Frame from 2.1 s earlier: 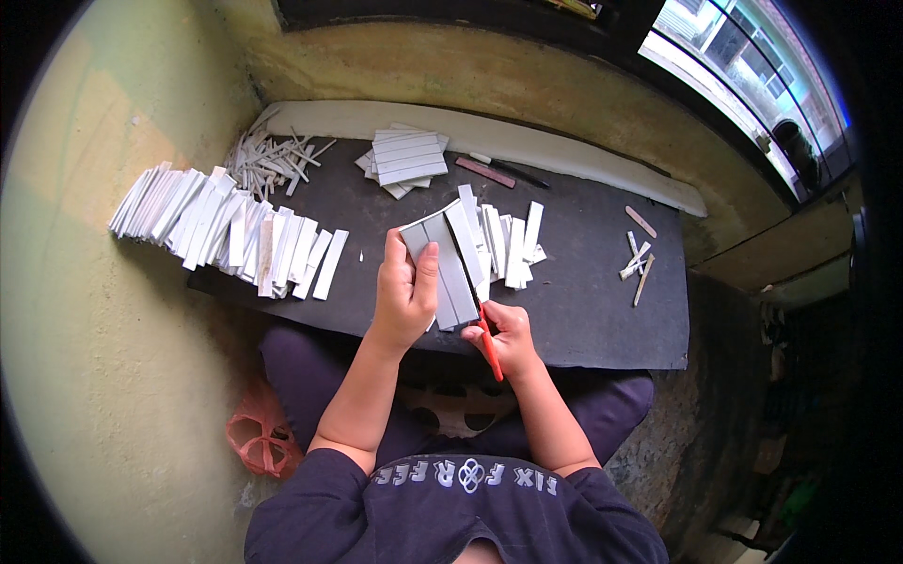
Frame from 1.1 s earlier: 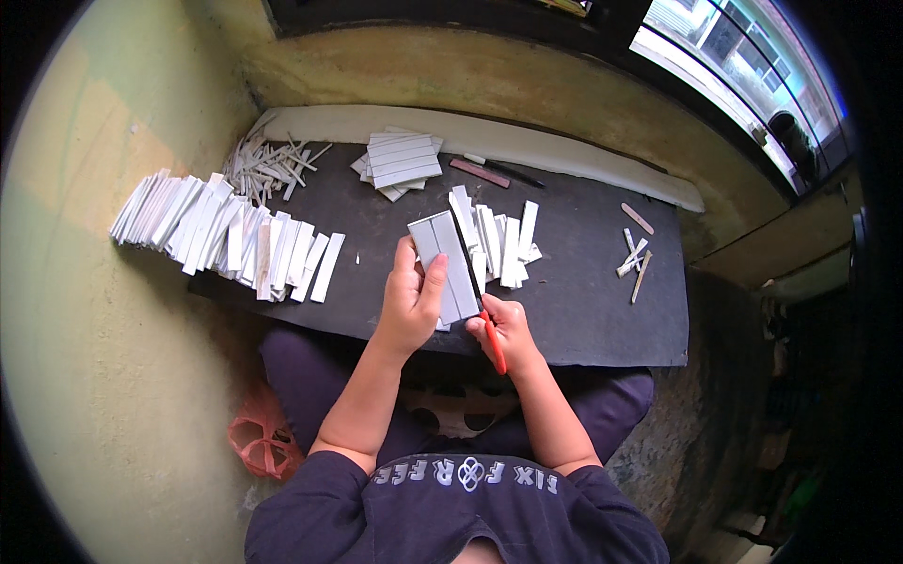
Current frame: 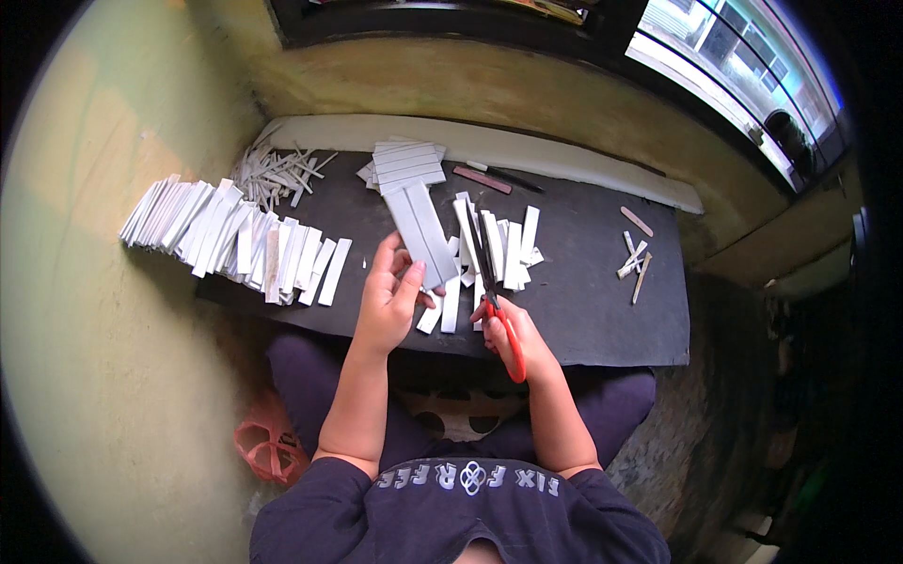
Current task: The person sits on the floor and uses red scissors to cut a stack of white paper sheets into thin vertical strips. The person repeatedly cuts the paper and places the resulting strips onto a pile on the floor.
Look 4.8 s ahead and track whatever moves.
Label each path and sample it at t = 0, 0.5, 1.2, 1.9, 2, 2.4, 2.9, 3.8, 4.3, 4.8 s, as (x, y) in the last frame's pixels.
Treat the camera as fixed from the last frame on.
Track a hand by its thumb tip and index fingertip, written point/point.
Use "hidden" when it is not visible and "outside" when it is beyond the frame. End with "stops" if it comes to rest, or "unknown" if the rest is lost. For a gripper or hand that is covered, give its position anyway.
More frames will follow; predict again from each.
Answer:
red-handled scissors: (492, 302) (482, 320) (484, 315) (479, 313) (478, 312) (475, 309) (470, 314) (487, 318) (484, 315) (478, 313)
narrow lined white sheet: (422, 235) (440, 224) (448, 225) (439, 218) (436, 217) (429, 216) (417, 232) (468, 262) (462, 257) (453, 254)
left hand: (419, 263)/(412, 230) (441, 262)/(427, 225) (450, 262)/(435, 229) (439, 256)/(428, 224) (437, 255)/(426, 224) (434, 253)/(423, 223) (393, 221)/(379, 203) (454, 246)/(442, 234) (447, 240)/(439, 229) (440, 237)/(430, 227)
right hand: (481, 319)/(482, 325) (471, 359)/(475, 328) (475, 358)/(475, 326) (457, 350)/(492, 331) (455, 347)/(491, 330) (451, 332)/(486, 329) (450, 340)/(485, 333) (468, 339)/(482, 333) (461, 333)/(483, 331) (453, 329)/(485, 331)

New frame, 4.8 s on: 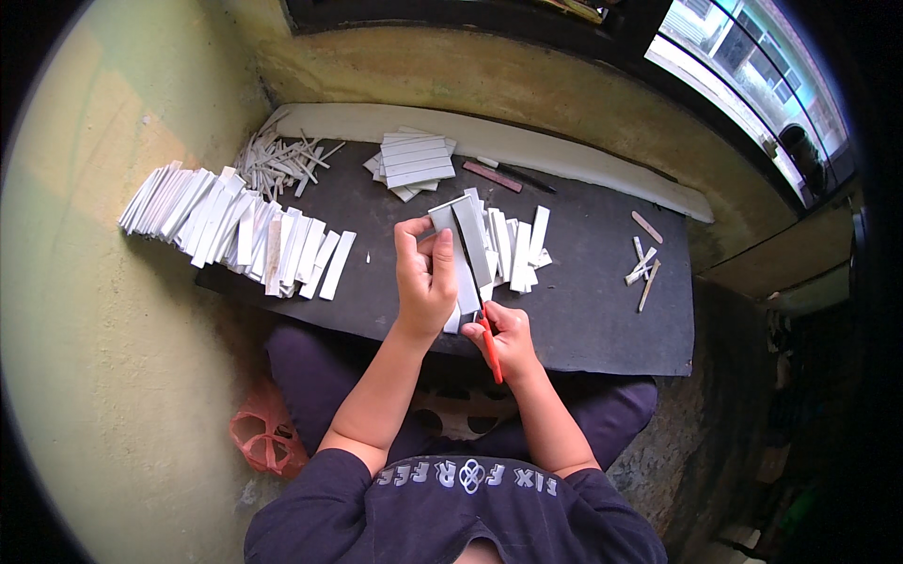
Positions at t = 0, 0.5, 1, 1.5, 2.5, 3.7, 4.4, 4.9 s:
red-handled scissors: (483, 314) (481, 313) (488, 317) (488, 314) (488, 297) (553, 282) stops
narrow lined white sheet: (460, 254) (455, 263) (473, 283) (474, 282) (454, 243) (449, 227) (460, 250) (457, 273)
left hand: (447, 236)/(438, 224) (432, 213)/(431, 224) (455, 234)/(453, 241) (460, 234)/(457, 239) (456, 238)/(451, 212) (456, 238)/(441, 228) (464, 260)/(448, 232) (423, 188)/(400, 170)
right hand: (457, 329)/(489, 333) (457, 331)/(488, 332) (465, 346)/(486, 328) (468, 344)/(483, 327) (466, 319)/(487, 327) (577, 286)/(525, 309) stops

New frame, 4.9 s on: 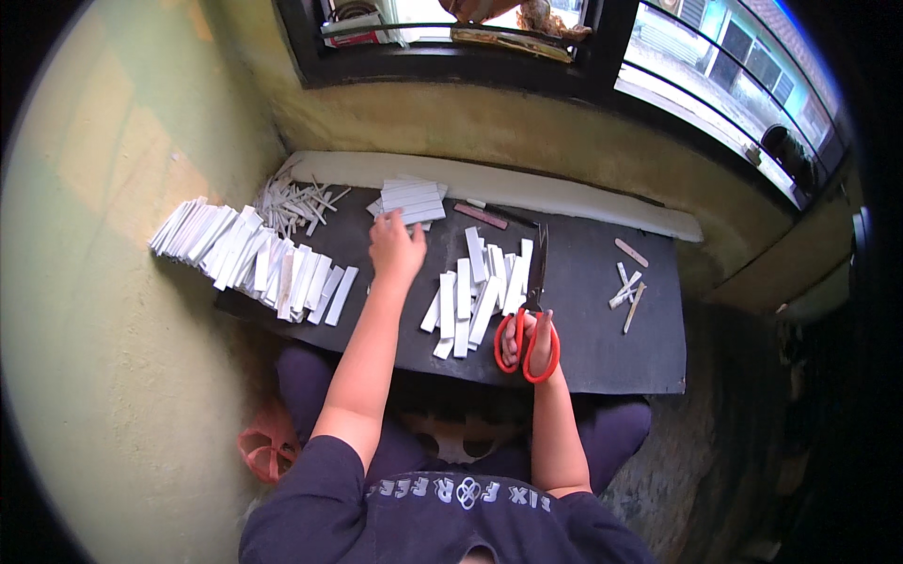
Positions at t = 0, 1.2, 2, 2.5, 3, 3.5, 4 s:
red-handled scissors: (533, 306) (514, 329) (500, 341) (494, 343) (529, 340) (623, 330) (613, 335)
wide lined white sheet: (412, 202) (411, 260) (442, 267) (439, 263) (486, 251) (640, 243) (621, 246)
left hand: (420, 229)/(400, 213) (367, 265)/(360, 247) (472, 327)/(471, 308) (463, 300)/(459, 280) (505, 287)/(504, 276) (631, 284)/(631, 286) (615, 286)/(617, 287)
right hand: (555, 310)/(510, 335) (524, 362)/(495, 345) (487, 372)/(483, 355) (479, 379)/(479, 351) (512, 374)/(505, 340) (613, 354)/(598, 332) (604, 359)/(595, 333)

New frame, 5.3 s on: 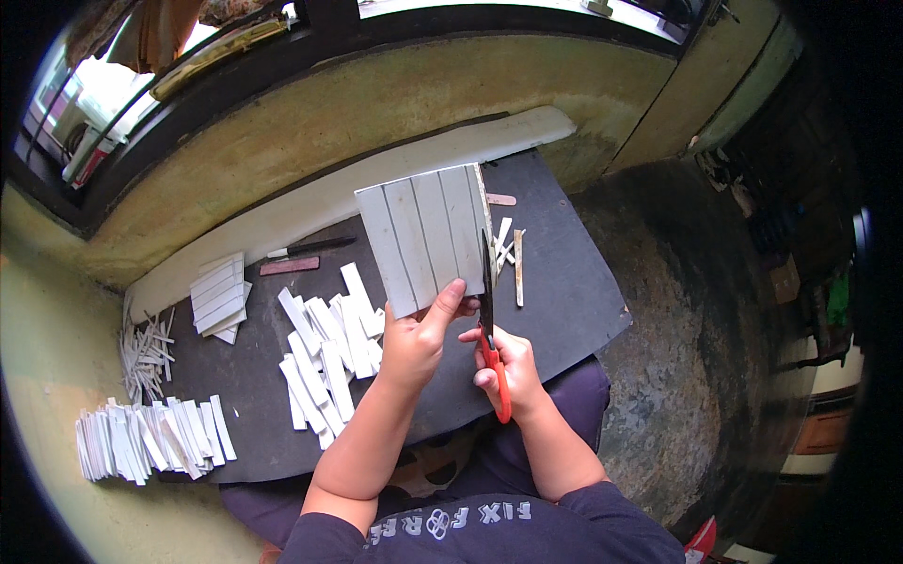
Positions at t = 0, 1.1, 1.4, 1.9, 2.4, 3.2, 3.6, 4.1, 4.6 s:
red-handled scissors: (488, 331) (481, 323) (481, 322) (483, 320) (464, 332) (493, 339) (491, 339) (485, 332) (480, 327)
wide lined white sheet: (426, 237) (416, 233) (415, 232) (416, 230) (380, 269) (427, 293) (424, 290) (420, 287) (413, 282)
left hand: (454, 280)/(461, 273) (445, 274)/(451, 265) (446, 274)/(452, 266) (447, 280)/(450, 266) (372, 261)/(373, 244) (436, 288)/(437, 275) unknown
right hand: (469, 381)/(469, 341) (454, 365)/(476, 350) (452, 354)/(479, 351) (458, 342)/(479, 349) (447, 372)/(477, 364) (474, 372)/(473, 358) (469, 367)/(473, 360) (461, 356)/(481, 361) (458, 347)/(476, 356)

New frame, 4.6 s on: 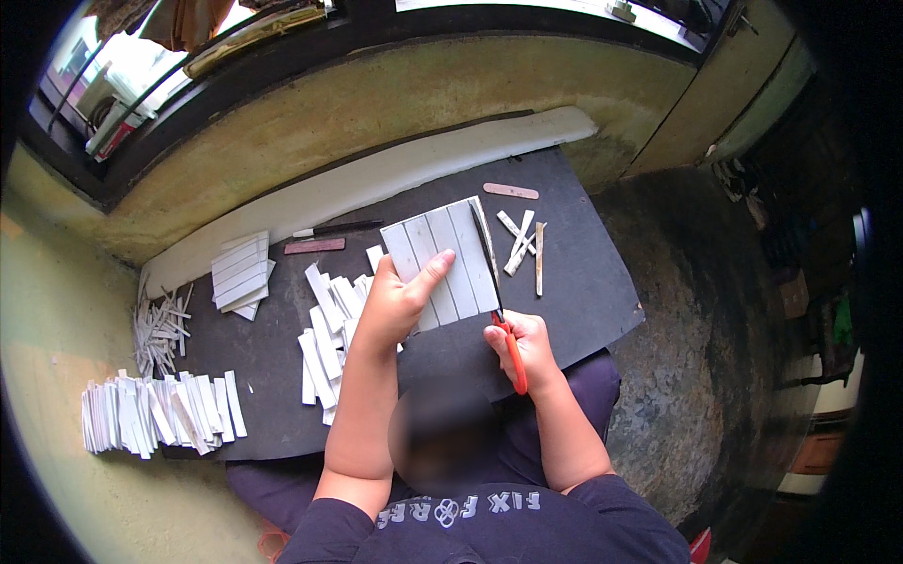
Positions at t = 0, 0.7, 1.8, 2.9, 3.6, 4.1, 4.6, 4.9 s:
red-handled scissors: (501, 313) (509, 310) (506, 306) (478, 337) (322, 390) (307, 402) (300, 408) (298, 411)
wide lined white sheet: (440, 264) (454, 273) (454, 271) (372, 224) (225, 330) (207, 349) (205, 355) (205, 358)
left hand: (450, 255)/(451, 247) (464, 262)/(461, 255) (465, 260)/(461, 252) (360, 243)/(353, 208) (236, 356)/(214, 324) (220, 372)/(196, 348) (217, 378)/(200, 350) (217, 382)/(200, 354)
right hand: (479, 330)/(495, 341) (487, 326)/(497, 339) (490, 313)/(502, 344) (461, 379)/(472, 360) (314, 424)/(327, 403) (297, 439)/(309, 408) (288, 445)/(304, 413) (285, 450)/(305, 417)

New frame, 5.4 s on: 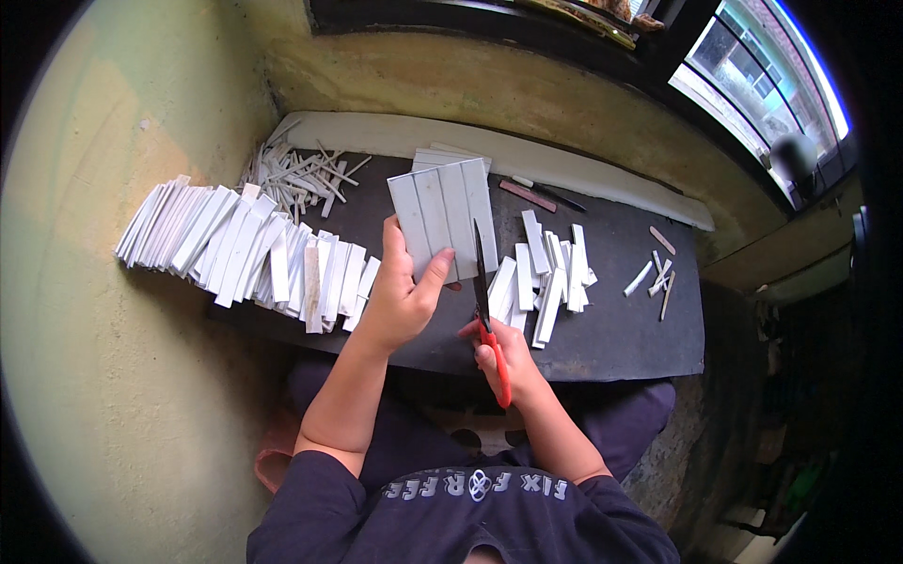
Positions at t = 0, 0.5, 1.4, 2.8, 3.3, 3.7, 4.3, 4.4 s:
wide lined white sheet: (443, 223) (439, 221) (431, 218) (453, 263) (450, 260) (444, 257) (437, 254) (436, 254)
left hand: (449, 253)/(428, 215) (444, 252)/(426, 217) (436, 244)/(419, 210) (456, 258)/(448, 226) (453, 252)/(443, 221) (449, 249)/(440, 220) (445, 244)/(436, 215) (443, 243)/(435, 215)
right hand: (469, 349)/(468, 338) (460, 348)/(470, 339) (453, 334)/(476, 344) (471, 332)/(475, 337) (465, 329)/(475, 338) (459, 324)/(477, 338) (454, 317)/(474, 336) (453, 316)/(473, 336)

